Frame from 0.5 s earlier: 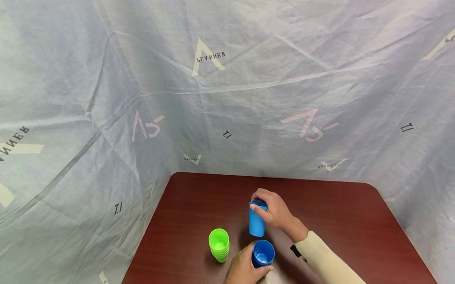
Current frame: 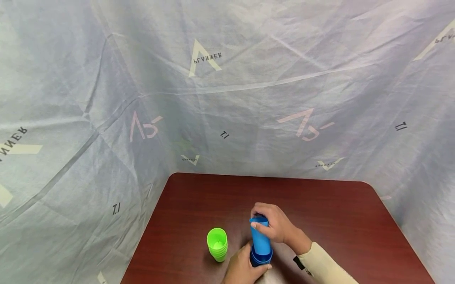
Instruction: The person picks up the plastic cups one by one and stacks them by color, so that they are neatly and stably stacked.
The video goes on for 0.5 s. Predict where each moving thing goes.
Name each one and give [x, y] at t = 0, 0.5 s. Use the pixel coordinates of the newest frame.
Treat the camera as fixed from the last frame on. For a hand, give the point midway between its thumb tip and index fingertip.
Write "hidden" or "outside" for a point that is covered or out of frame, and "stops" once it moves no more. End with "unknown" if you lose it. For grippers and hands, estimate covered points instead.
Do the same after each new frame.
right hand: [252, 224] [254, 237]

